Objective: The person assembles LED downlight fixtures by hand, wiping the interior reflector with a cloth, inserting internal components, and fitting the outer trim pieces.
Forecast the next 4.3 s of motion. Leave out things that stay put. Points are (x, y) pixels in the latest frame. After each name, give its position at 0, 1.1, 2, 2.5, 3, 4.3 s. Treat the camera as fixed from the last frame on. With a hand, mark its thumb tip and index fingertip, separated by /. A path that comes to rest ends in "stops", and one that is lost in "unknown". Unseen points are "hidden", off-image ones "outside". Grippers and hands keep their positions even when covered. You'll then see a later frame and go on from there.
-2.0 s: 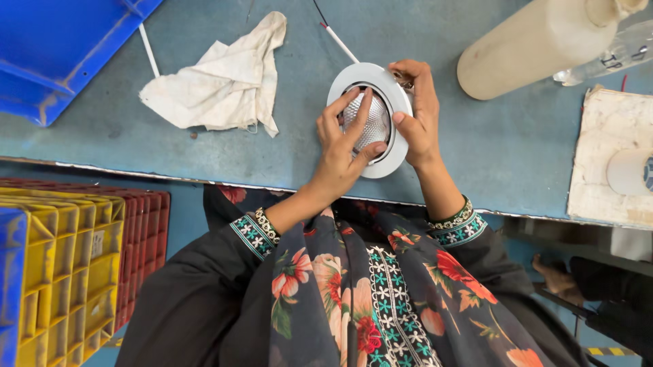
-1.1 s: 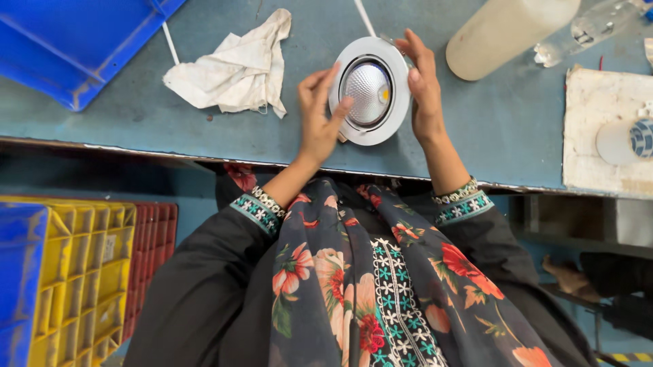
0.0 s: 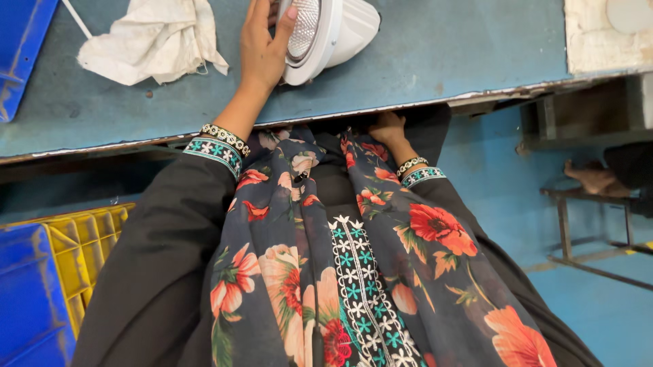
white LED downlight with reflector: (324, 36) (330, 87) outside outside outside outside
left hand: (294, 10)/outside (316, 63)/(318, 35) outside unknown
right hand: (366, 128)/(374, 110) (440, 234)/(414, 238) (446, 145)/(442, 122) (402, 88)/(410, 74) (404, 91)/(411, 77) outside

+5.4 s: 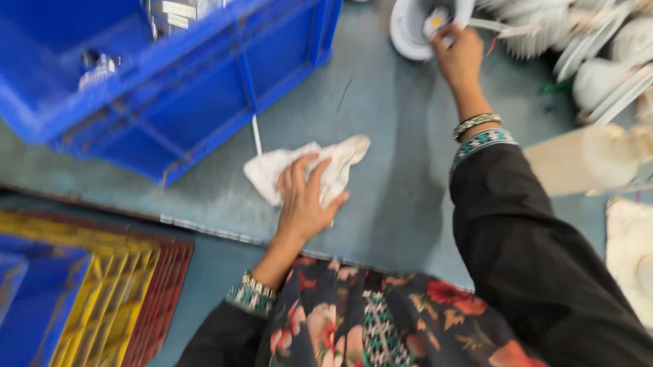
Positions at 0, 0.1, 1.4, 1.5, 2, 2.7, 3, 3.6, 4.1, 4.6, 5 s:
white finned LED downlight housing: (428, 24) (429, 47) (404, 141) (404, 141) (404, 141) (396, 145) (391, 150) (394, 156) (395, 158) (385, 157) (400, 174)
white cloth rag: (301, 173) (301, 173) (269, 170) (272, 169) (342, 202) (349, 190) (331, 166) (332, 171) (334, 172) (324, 179) (330, 185)
left hand: (344, 197)/(326, 160) (345, 191)/(327, 154) (324, 159)/(332, 150) (326, 158)/(335, 148) (390, 174)/(396, 163) (397, 167)/(410, 146) (390, 164)/(399, 156) (391, 174)/(409, 166) (396, 180)/(416, 174) (386, 184)/(402, 176) (397, 190)/(414, 180)
right hand: (431, 37)/(441, 33) (433, 66)/(441, 63) outside outside (522, 136)/(518, 132) (426, 109)/(406, 114) (423, 114)/(408, 121) (432, 130)/(417, 131) (435, 130)/(420, 133) (421, 132)/(408, 133) (436, 140)/(422, 141)

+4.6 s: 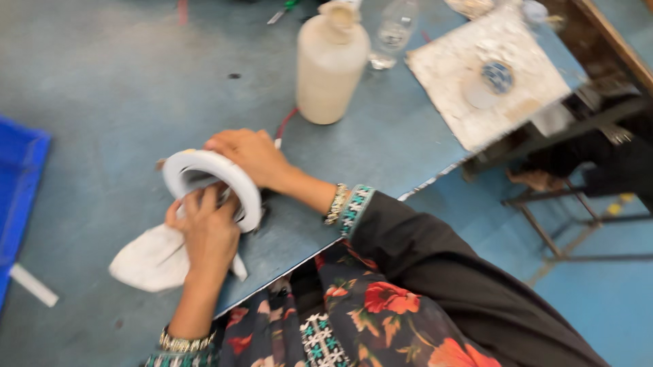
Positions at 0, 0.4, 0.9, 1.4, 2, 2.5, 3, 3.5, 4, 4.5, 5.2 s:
white finned LED downlight housing: (212, 189) (237, 194) (232, 188) (235, 187) (233, 186) (237, 188) (244, 187) (253, 176) stops
white cloth rag: (163, 257) (177, 257) (185, 259) (171, 247) (168, 248) (164, 248) (232, 254) (229, 258) (202, 260) (199, 250) (183, 241)
left hand: (228, 214)/(238, 196) (242, 212)/(251, 192) (241, 208)/(243, 178) (236, 204)/(246, 180) (241, 210)/(245, 183) (232, 202)/(242, 176) (240, 212)/(247, 183) (238, 211)/(235, 193) (237, 199)/(235, 172) (246, 193)/(245, 174) (250, 202)/(259, 183)
right hand: (213, 150)/(210, 155) (228, 151)/(225, 155) (229, 147)/(224, 150) (230, 148)/(226, 152) (229, 139)/(222, 145) (233, 145)/(231, 150) (242, 150)/(236, 154) (245, 148)/(241, 152) (246, 148)/(237, 151) (244, 150)/(243, 156) (250, 140)/(248, 146)

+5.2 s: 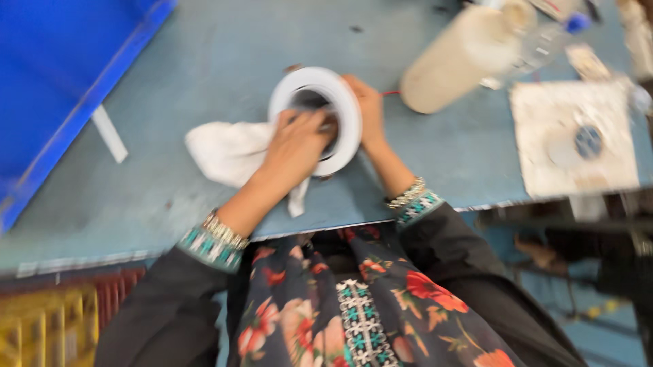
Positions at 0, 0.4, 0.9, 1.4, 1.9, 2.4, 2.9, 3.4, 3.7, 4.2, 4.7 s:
white cloth rag: (240, 153) (246, 139) (238, 138) (232, 146) (234, 147) (234, 151) (230, 152) (229, 145) (228, 145) (233, 145) (217, 136)
left hand: (318, 143)/(333, 129) (320, 129)/(335, 120) (310, 131)/(331, 114) (302, 135)/(322, 111) (302, 142)/(322, 121) (304, 150)/(322, 144) (305, 142)/(330, 123) (308, 143)/(329, 125) (303, 143)/(327, 122) (308, 145)/(333, 126) (304, 126)/(325, 116)

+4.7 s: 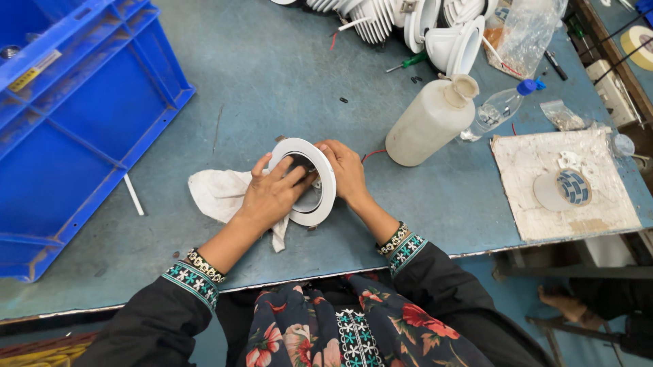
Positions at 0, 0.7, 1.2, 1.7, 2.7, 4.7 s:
white cloth rag: (227, 196) (225, 205) (229, 202) (234, 208) (235, 212) (208, 151)
left hand: (300, 183)/(317, 173) (294, 190)/(312, 175) (302, 195)/(315, 177) (297, 202)/(315, 183) (302, 200)/(319, 183) (19, 92)/outside
right hand: (323, 144)/(315, 148) (321, 144)/(313, 148) (322, 145)/(315, 148) (322, 144)/(315, 149) (322, 145)/(315, 148) (334, 156)/(326, 155)

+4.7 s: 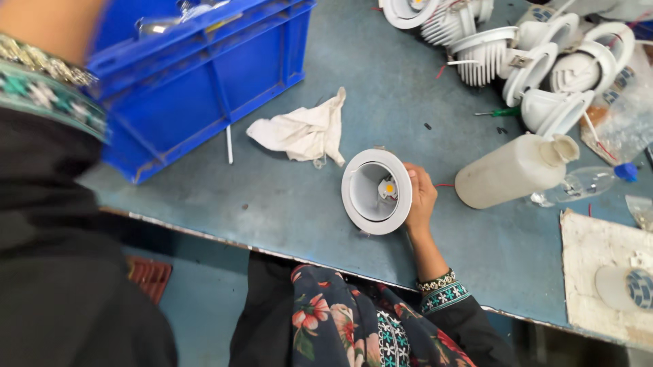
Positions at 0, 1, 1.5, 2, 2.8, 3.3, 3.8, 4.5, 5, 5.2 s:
white finned LED downlight housing: (377, 191) (380, 194) (380, 193) (373, 183) (383, 177) (379, 194) (387, 198) (391, 196) (388, 194) (380, 194)
shiny silver reflector cup: hidden hidden hidden hidden (322, 167) (362, 185) (373, 191) (380, 190) stops
right hand: (412, 170)/(403, 167) (414, 174)/(402, 171) (416, 174)/(402, 170) (394, 191)/(403, 164) (377, 211)/(412, 167) (375, 217)/(406, 184) (379, 228)/(399, 192) (381, 222)/(394, 191) (379, 221)/(394, 185) (377, 218)/(394, 186)

